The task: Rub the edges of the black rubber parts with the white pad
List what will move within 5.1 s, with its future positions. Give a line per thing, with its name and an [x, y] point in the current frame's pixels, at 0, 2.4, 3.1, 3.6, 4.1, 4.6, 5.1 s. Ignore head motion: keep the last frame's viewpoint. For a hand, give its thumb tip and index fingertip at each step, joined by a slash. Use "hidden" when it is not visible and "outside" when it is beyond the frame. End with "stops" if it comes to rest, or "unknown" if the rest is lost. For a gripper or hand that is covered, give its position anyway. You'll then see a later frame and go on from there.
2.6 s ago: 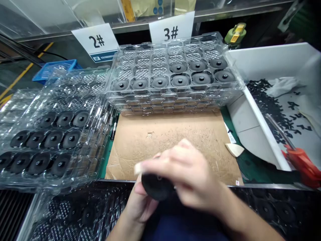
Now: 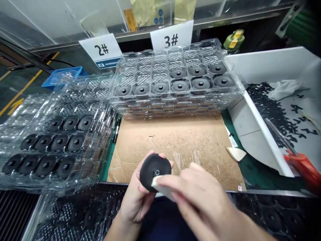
black rubber disc: [155, 173] [159, 186] [153, 167] [154, 166] [156, 166] [156, 179] [161, 177]
white wedge-shaped pad: [162, 186] [142, 177] [154, 182] [184, 159] [145, 172] [176, 151] [179, 153]
left hand: [157, 178]/[155, 154] [151, 179]/[160, 161] [144, 171]/[148, 153] [148, 173]/[149, 153] [158, 175]/[157, 157] [143, 181]/[157, 160] [153, 186]/[149, 153]
right hand: [173, 192]/[155, 182] [171, 172]/[152, 171] [180, 183]/[162, 174] [185, 166]/[177, 155] [165, 189]/[149, 174] [180, 151]/[173, 144] [185, 163]/[177, 159]

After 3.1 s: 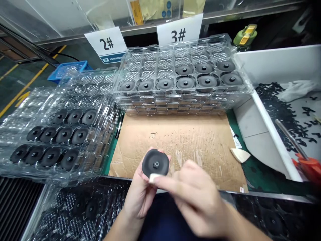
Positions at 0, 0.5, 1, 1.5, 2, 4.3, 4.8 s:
black rubber disc: [155, 165] [157, 164] [158, 164] [159, 178] [164, 176] [54, 222] [67, 202]
white wedge-shaped pad: [156, 179] [187, 158] [148, 169] [179, 150] stops
left hand: [147, 168]/[151, 151] [151, 170]/[152, 151] [161, 173]/[160, 155] [146, 177]/[160, 158] [156, 183]/[152, 150] [41, 228]/[43, 223] [50, 223]/[49, 220]
right hand: [184, 182]/[166, 172] [188, 165]/[180, 154] [168, 187]/[153, 171] [183, 151]/[176, 143] [188, 163]/[179, 158] unknown

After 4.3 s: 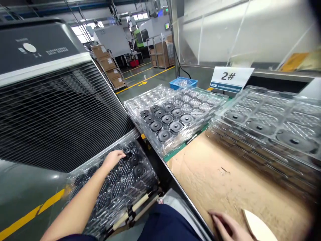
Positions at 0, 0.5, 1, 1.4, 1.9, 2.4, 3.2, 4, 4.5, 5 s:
black rubber disc: [128, 156] [133, 151] stops
black rubber disc: hidden hidden hidden hidden hidden [244, 226] [244, 229] [221, 227] [221, 213] [215, 199]
white wedge-shaped pad: [258, 227] [258, 227] [258, 227] [258, 227] [258, 227] [258, 227] [258, 227] [258, 227] [258, 227] [258, 216]
left hand: [128, 154]/[128, 152] [127, 154]/[126, 152] [198, 182]/[201, 180] [212, 167]/[212, 164] [214, 169]/[212, 166] [245, 200]/[275, 219] [249, 203]/[268, 211] [221, 209]/[238, 225] [220, 202]/[231, 199] [213, 187]/[219, 183]

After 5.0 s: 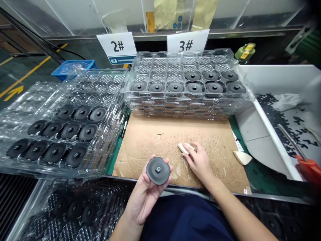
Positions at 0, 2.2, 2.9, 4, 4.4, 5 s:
black rubber disc: [158, 171] [191, 198] [186, 185] [185, 185] [185, 186] [186, 192]
white wedge-shaped pad: [185, 149] hidden [191, 157] [186, 164] stops
left hand: [145, 170]/[154, 156] [196, 183]/[205, 179] [189, 183]/[196, 165] [187, 184]/[192, 165] [182, 182]/[194, 169] [187, 192]/[193, 167]
right hand: [185, 153]/[183, 145] [202, 180]/[186, 183] [193, 162]/[191, 150] [191, 165]/[185, 159] stops

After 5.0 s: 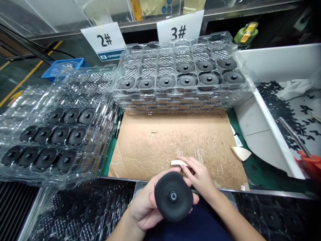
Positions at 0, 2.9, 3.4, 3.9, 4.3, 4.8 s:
black rubber disc: [174, 196] [172, 185] [168, 183] [164, 173] [160, 171] [159, 181]
white wedge-shaped pad: [179, 163] [184, 158] [174, 168] [161, 157] [179, 163] [154, 160]
left hand: [168, 201]/[180, 171] [167, 185]/[175, 165] [160, 185]/[170, 165] [153, 179]/[163, 155] [147, 178]/[157, 153] [159, 175]/[159, 157]
right hand: [183, 166]/[177, 159] [197, 172]/[184, 159] [182, 173]/[162, 170] [183, 165]/[165, 159] [187, 165]/[179, 158] [166, 182]/[152, 163]

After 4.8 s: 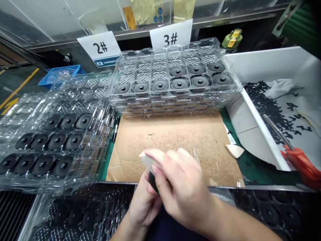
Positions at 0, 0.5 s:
black rubber disc: [154, 181] [162, 181]
white wedge-shaped pad: [148, 161] [150, 172]
left hand: [154, 176]/[155, 158] [152, 180]/[163, 158]
right hand: [159, 180]/[146, 164] [168, 175]/[149, 178]

